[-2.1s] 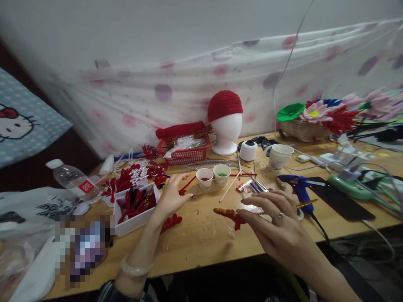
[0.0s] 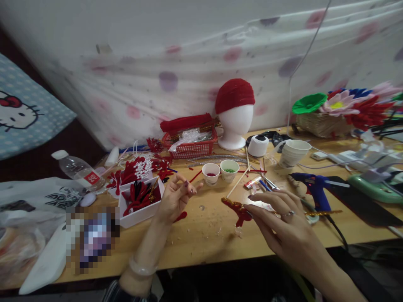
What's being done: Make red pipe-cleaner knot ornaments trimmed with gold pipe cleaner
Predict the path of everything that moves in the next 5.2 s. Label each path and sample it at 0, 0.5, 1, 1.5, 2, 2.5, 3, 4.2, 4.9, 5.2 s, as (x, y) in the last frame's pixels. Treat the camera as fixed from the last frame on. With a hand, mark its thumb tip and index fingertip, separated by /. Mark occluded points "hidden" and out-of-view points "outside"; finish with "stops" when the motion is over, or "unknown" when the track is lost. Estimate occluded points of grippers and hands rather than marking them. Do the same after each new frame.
red pipe-cleaner knot with gold trim: (241, 211) (232, 207) (229, 201) (221, 199) (222, 211) stops
left hand: (191, 183)/(186, 182) (201, 191)/(200, 180) (193, 186)/(188, 168) (198, 179)/(194, 173) (191, 172)/(191, 171) (169, 190)/(170, 184) unknown
right hand: (259, 211)/(247, 208) (250, 206)/(238, 204) (241, 195)/(233, 194) (229, 191)/(225, 196) (203, 195)/(207, 173) (195, 181)/(198, 186) (185, 181)/(191, 188) (176, 205)/(160, 210) (180, 200)/(168, 204) (178, 197)/(170, 199)

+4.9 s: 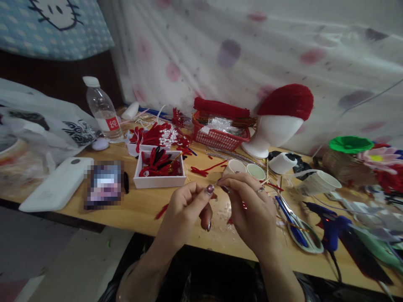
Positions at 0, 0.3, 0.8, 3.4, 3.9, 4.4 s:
left hand: (213, 184)/(214, 199) (222, 189)/(218, 178) (219, 187)/(233, 182) unknown
right hand: (230, 189)/(218, 188) (229, 185)/(219, 183) (232, 189)/(220, 181) (261, 199)/(265, 202) (260, 211)/(255, 209) (271, 221)/(264, 217)

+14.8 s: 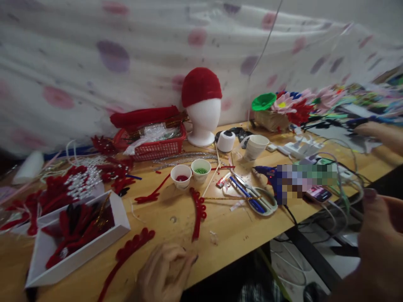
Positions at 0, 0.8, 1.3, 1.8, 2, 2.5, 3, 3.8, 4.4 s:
red pipe-cleaner knot with gold trim: (199, 211) (199, 211) (190, 212) (184, 230) (184, 229) (185, 229) (185, 232) (187, 235) (190, 238)
left hand: (187, 253)/(186, 258) (196, 228)/(195, 224) (181, 234)/(183, 237) (182, 228)/(184, 226) (181, 228)/(185, 230) (184, 231)/(186, 232) (182, 237)/(184, 234) (182, 237)/(185, 243) (185, 245)/(192, 243)

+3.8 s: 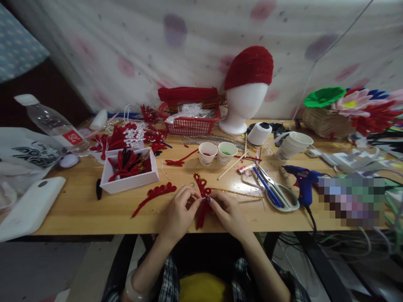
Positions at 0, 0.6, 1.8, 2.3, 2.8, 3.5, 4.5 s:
red pipe-cleaner knot with gold trim: (203, 197) (206, 198) (208, 194) (207, 195) (206, 197) (205, 196) (208, 191)
left hand: (198, 197)/(200, 202) (201, 201)/(207, 202) (189, 187)/(191, 194) (201, 199)/(202, 199) (201, 196)/(203, 202) (201, 197)/(202, 203) (206, 191)/(207, 195)
right hand: (208, 199)/(206, 204) (210, 197)/(212, 211) (209, 201)/(205, 200) (207, 202)/(205, 205) (207, 203)/(200, 205) (210, 202)/(209, 212) (210, 197)/(207, 204)

